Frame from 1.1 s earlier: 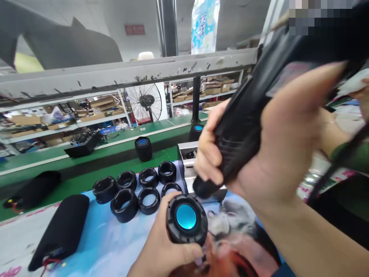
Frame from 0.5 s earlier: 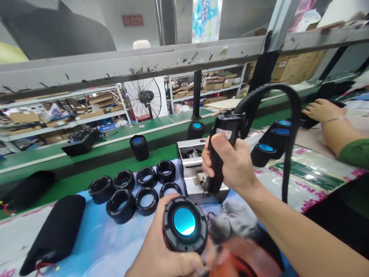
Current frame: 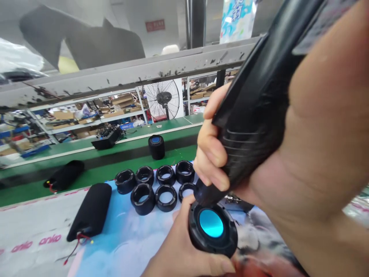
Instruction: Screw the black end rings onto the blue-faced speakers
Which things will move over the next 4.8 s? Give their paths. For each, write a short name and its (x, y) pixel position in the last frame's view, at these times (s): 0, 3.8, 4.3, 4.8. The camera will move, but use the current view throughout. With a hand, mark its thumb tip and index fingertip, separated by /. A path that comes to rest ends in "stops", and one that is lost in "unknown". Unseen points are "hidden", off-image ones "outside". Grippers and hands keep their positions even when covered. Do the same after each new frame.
black electric screwdriver: hidden (190, 190) (160, 212) (177, 226)
blue-faced black speaker: (212, 226) hidden (184, 144) (184, 144)
black end ring: hidden (167, 201) (144, 250) (153, 245)
left hand: (242, 275)/(211, 204) outside/(149, 208) outside/(152, 213) outside/(155, 217)

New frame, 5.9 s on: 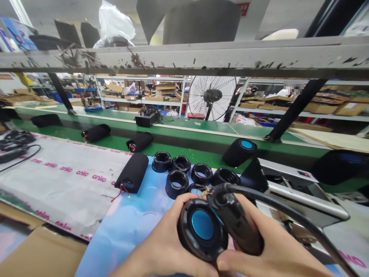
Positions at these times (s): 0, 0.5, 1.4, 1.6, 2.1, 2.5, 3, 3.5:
black electric screwdriver: (238, 223) (231, 225) outside outside hidden hidden hidden outside
blue-faced black speaker: (202, 228) (203, 231) (277, 255) (282, 258) (277, 258) (286, 260) (287, 259) (281, 255)
black end ring: (202, 229) (203, 233) (277, 257) (283, 260) (277, 260) (287, 262) (288, 261) (282, 257)
left hand: outside/(206, 202) outside/(209, 209) outside/(264, 217) (289, 235)/(271, 222) outside/(264, 220) outside/(276, 225) outside/(280, 225) outside/(266, 219)
right hand: (223, 251)/(208, 211) (232, 257)/(202, 205) unknown

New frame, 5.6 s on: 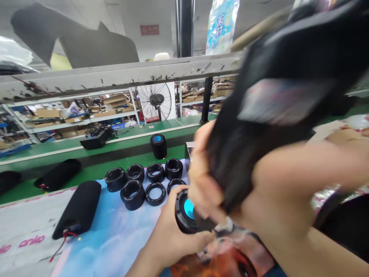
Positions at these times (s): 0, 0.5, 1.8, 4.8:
black electric screwdriver: hidden (231, 144) (207, 118) (185, 181)
blue-faced black speaker: (190, 211) (194, 214) (197, 215) (190, 136)
left hand: (217, 235)/(200, 195) (218, 237)/(196, 192) (227, 253)/(199, 191) (144, 246)/(137, 217)

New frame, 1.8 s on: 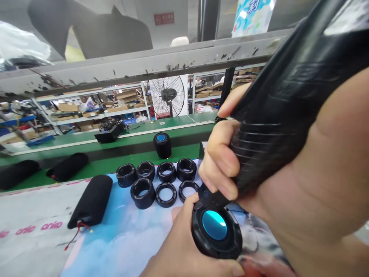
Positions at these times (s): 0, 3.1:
blue-faced black speaker: (215, 228) (208, 135)
left hand: outside/(218, 201) (154, 255)/(147, 218)

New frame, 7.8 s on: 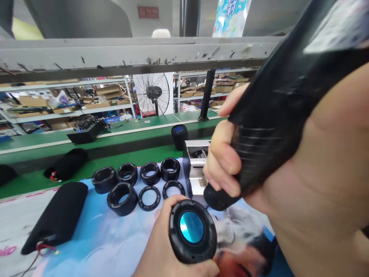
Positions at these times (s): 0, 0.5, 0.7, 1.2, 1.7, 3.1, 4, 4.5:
left hand: (213, 269)/(191, 204) (217, 270)/(193, 201) (220, 270)/(187, 196) outside/(187, 200) (216, 271)/(194, 206) (231, 266)/(191, 200) outside/(187, 197) outside/(191, 197)

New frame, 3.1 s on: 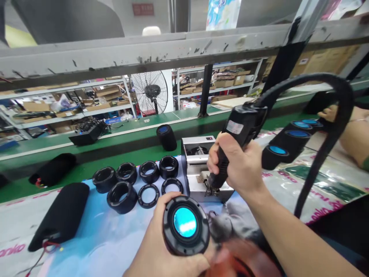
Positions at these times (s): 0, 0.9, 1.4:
left hand: (219, 259)/(185, 196) outside/(182, 194) outside/(185, 194)

